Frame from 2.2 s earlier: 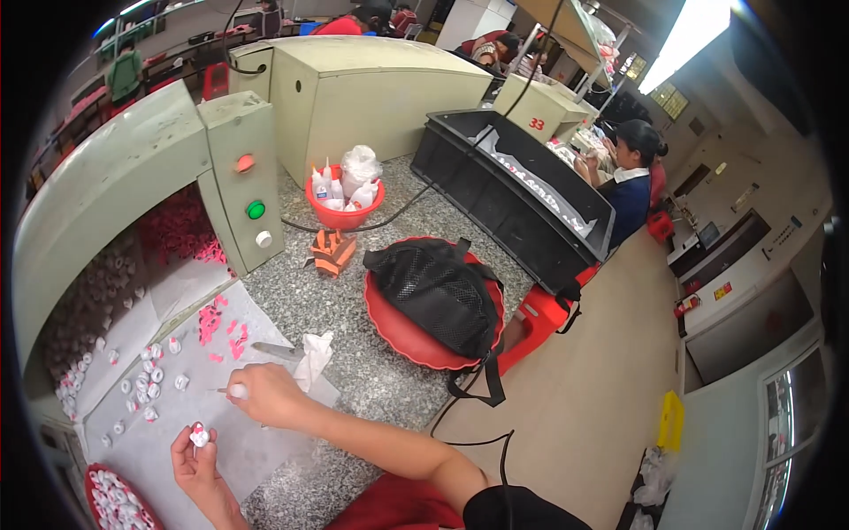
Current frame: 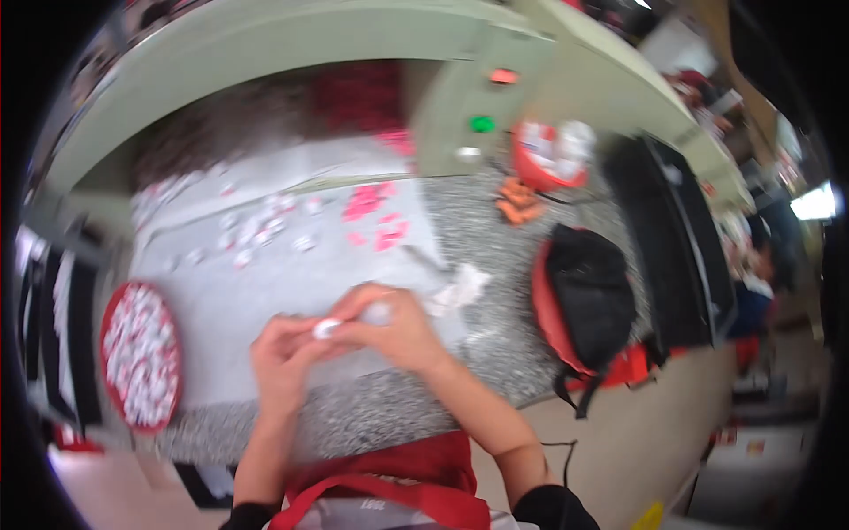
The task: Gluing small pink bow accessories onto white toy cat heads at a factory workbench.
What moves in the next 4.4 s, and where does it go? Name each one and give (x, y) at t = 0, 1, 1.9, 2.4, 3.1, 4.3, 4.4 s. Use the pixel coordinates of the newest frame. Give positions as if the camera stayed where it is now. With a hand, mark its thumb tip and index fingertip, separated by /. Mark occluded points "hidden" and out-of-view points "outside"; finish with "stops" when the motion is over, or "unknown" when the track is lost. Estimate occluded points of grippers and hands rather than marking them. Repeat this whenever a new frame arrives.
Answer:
translucent glue bottle: (377, 313) (378, 306) (420, 318) (392, 356) (393, 356) (402, 357) (401, 358)
left hand: (322, 341)/(313, 321) (146, 340)/(134, 322) (308, 319)/(314, 289) (324, 330)/(306, 304) (326, 330)/(308, 305) stops
right hand: (339, 329)/(339, 316) (341, 304)/(346, 306) (417, 318)/(427, 285) (373, 355)/(380, 328) stops

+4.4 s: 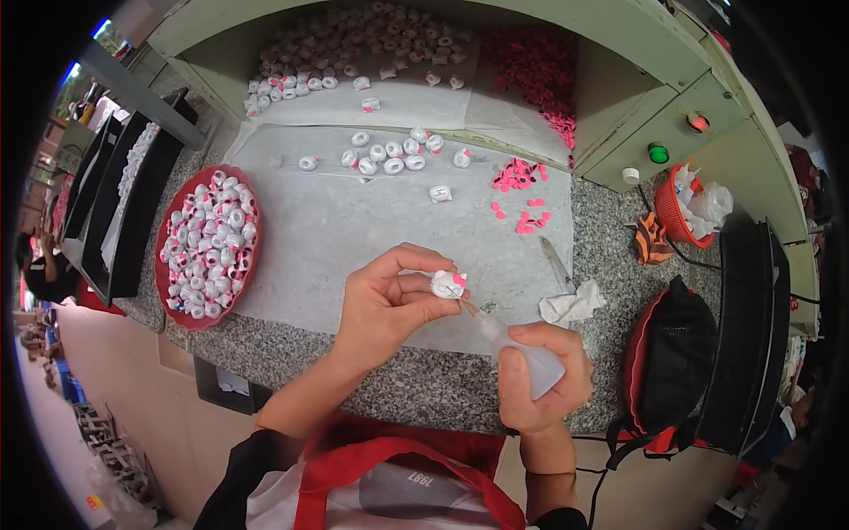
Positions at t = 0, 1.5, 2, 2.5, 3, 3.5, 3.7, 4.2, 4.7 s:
translucent glue bottle: (529, 360) (526, 296) (522, 299) (524, 304) (511, 289) (477, 303) (483, 304) (539, 307) (518, 359)
white toy cat head: (448, 284) (465, 278) (463, 282) (464, 293) (453, 279) hidden hidden hidden hidden
white toy cat head: (308, 163) (308, 163) (308, 163) (308, 163) (308, 163) (308, 163) (329, 181) (432, 270) (435, 276)
left hand: (450, 301)/(444, 262) (452, 299)/(462, 262) (455, 295)/(463, 262) (451, 302)/(456, 272) (445, 294)/(447, 272) (205, 229)/(201, 215) (289, 174)/(292, 162) (435, 291)/(432, 246) (434, 295)/(431, 257)
right hand: (503, 348)/(521, 329) (472, 294)/(484, 285) (469, 293)/(476, 276) (471, 303)/(480, 281) (463, 284)/(471, 278) (437, 297)/(441, 297) (437, 303)/(445, 294) (526, 318)/(542, 287) (494, 345)/(516, 327)

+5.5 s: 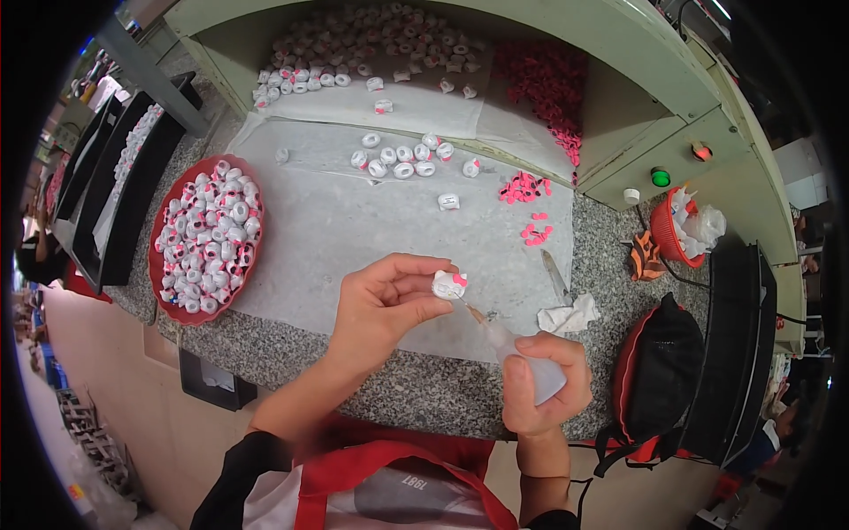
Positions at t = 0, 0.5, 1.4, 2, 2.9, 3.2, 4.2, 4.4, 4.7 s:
translucent glue bottle: (532, 368) (534, 369) (527, 279) (522, 316) (511, 322) (504, 316) (529, 301) (557, 333) (525, 365)
white toy cat head: (450, 284) (447, 285) (453, 286) (451, 293) (467, 301) (443, 310) hidden hidden hidden
white toy cat head: (283, 155) (283, 155) (283, 155) (283, 155) (283, 155) (283, 155) (389, 189) (460, 278) (451, 282)
small pink bow accessory: hidden hidden (512, 274) (453, 301) (468, 298) hidden hidden hidden hidden
left hand: (444, 306)/(444, 266) (439, 308)/(441, 266) (451, 305)/(452, 268) (447, 306)/(450, 273) (449, 297)/(457, 275) (443, 321)/(447, 294) (377, 202)/(388, 175) (451, 296)/(452, 252) (445, 301)/(452, 258)
right hand: (510, 353)/(529, 342) (513, 353)/(529, 342) (519, 280)/(532, 273) (468, 309)/(477, 299) (466, 308)/(477, 289) (455, 310)/(457, 303) (510, 310)/(541, 277) (541, 333)/(560, 307) (506, 356)/(532, 337)

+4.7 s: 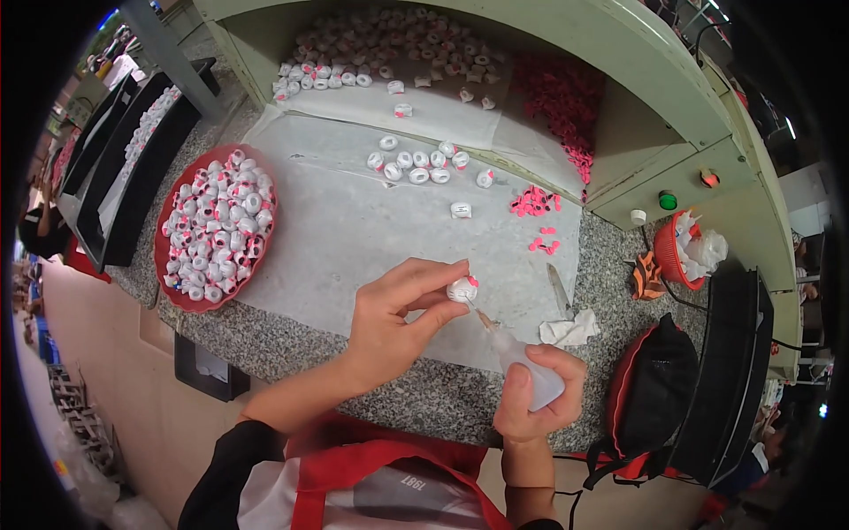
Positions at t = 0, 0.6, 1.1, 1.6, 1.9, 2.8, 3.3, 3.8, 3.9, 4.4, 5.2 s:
translucent glue bottle: (529, 374) (526, 378) (537, 376) (537, 375) (554, 303) (526, 320) (522, 328) (526, 329) (528, 328) (491, 322) (585, 352)
white toy cat head: (462, 289) (466, 294) (467, 291) (465, 290) (456, 283) (472, 292) (475, 301) (475, 314) (473, 316) (405, 299) (430, 326)
small pink bow accessory: hidden hidden hidden hidden hidden (469, 300) (479, 304) hidden hidden hidden (432, 315)
left hand: (454, 307)/(465, 265) (452, 310)/(468, 273) (453, 310)/(463, 267) (450, 311)/(458, 264) (448, 305)/(457, 259) (460, 304)/(468, 271) (461, 310)/(474, 284) (461, 309)/(470, 285) (463, 319)/(473, 293) (391, 286)/(387, 267) (424, 326)/(421, 304)
right hand: (511, 364)/(538, 347) (506, 363)/(528, 350) (514, 363)/(539, 349) (517, 362)/(538, 350) (550, 310)/(551, 297) (480, 310)/(487, 303) (476, 312)/(488, 296) (477, 314)/(484, 298) (477, 318)/(481, 301) (455, 307)/(463, 308) (568, 341)/(578, 339)

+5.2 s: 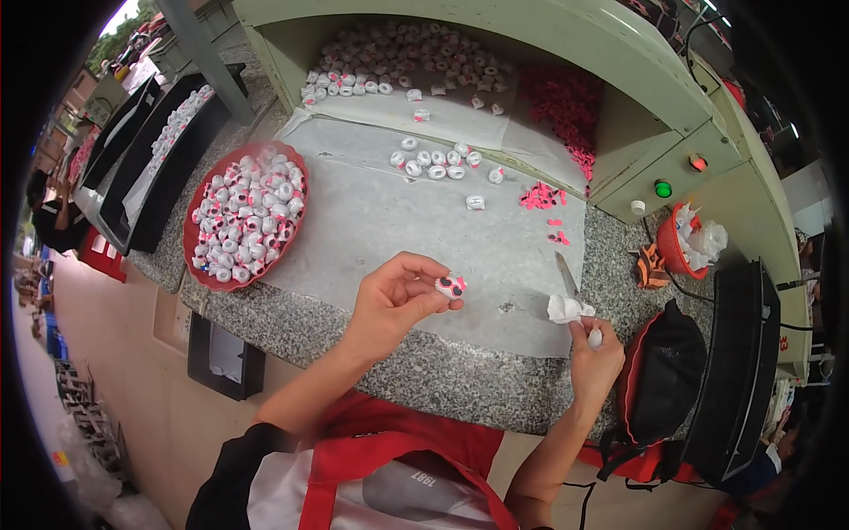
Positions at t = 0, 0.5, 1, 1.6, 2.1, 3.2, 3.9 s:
translucent glue bottle: (594, 337) (579, 344) (514, 350) (552, 345) (551, 326) (559, 274) (530, 339)
crumpled white tissue: (568, 310) (536, 317) (460, 329) (512, 322) (511, 292) (606, 296) (606, 296)
white toy cat head: (451, 286) (473, 318) (478, 333) (483, 350) (437, 354) hidden hidden
white toy cat head: (423, 158) (423, 158) (423, 158) (423, 158) (423, 158) (468, 256) (464, 264)
small pink bow accessory: (451, 288) (472, 321) (475, 336) (479, 353) hidden hidden hidden
left hand: (443, 298)/(441, 277) (459, 325)/(450, 242) (456, 334)/(473, 266) (469, 354)/(479, 282) (408, 334)/(438, 296) (452, 259)/(469, 236) (461, 286)/(461, 254)
right hand: (578, 327)/(587, 325) (549, 331)/(558, 319) (482, 338)/(487, 322) (519, 326)/(517, 312) (532, 306)/(533, 297) (560, 277)/(563, 257) (512, 332)/(529, 311)

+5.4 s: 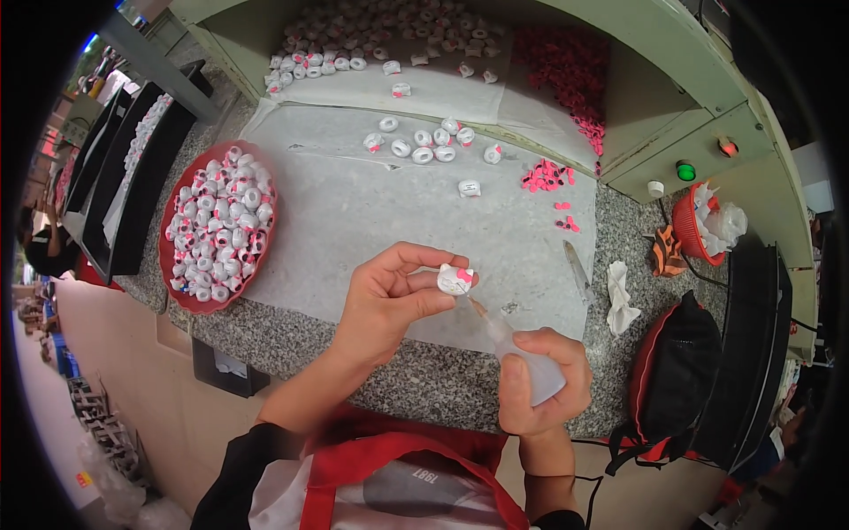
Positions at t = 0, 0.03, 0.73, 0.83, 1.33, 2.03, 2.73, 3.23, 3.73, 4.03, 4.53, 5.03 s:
translucent glue bottle: (529, 367) (532, 368) (535, 364) (536, 363) (536, 363) (546, 357) (568, 233) (537, 326) (534, 316) (532, 321) (521, 320) (534, 309)
white toy cat head: (456, 278) (456, 279) (458, 281) (459, 281) (458, 279) (458, 277) (458, 276) (470, 284) (471, 293) stops
left hand: (449, 300)/(449, 258) (448, 299)/(449, 258) (450, 303)/(451, 260) (450, 303)/(451, 260) (449, 301)/(450, 258) (450, 298)/(451, 258) (451, 296)/(455, 259) (466, 300)/(471, 266) (461, 312)/(473, 277) (468, 306)/(480, 278) (458, 289)/(464, 267) (464, 306)/(466, 283)
right hand: (506, 355)/(529, 333) (507, 355)/(531, 332) (514, 352)/(526, 334) (515, 353)/(526, 333) (514, 351)/(527, 329) (527, 347)/(538, 325) (556, 241)/(569, 231) (486, 312)/(495, 302) (487, 306)/(498, 291) (487, 308)/(494, 288) stops

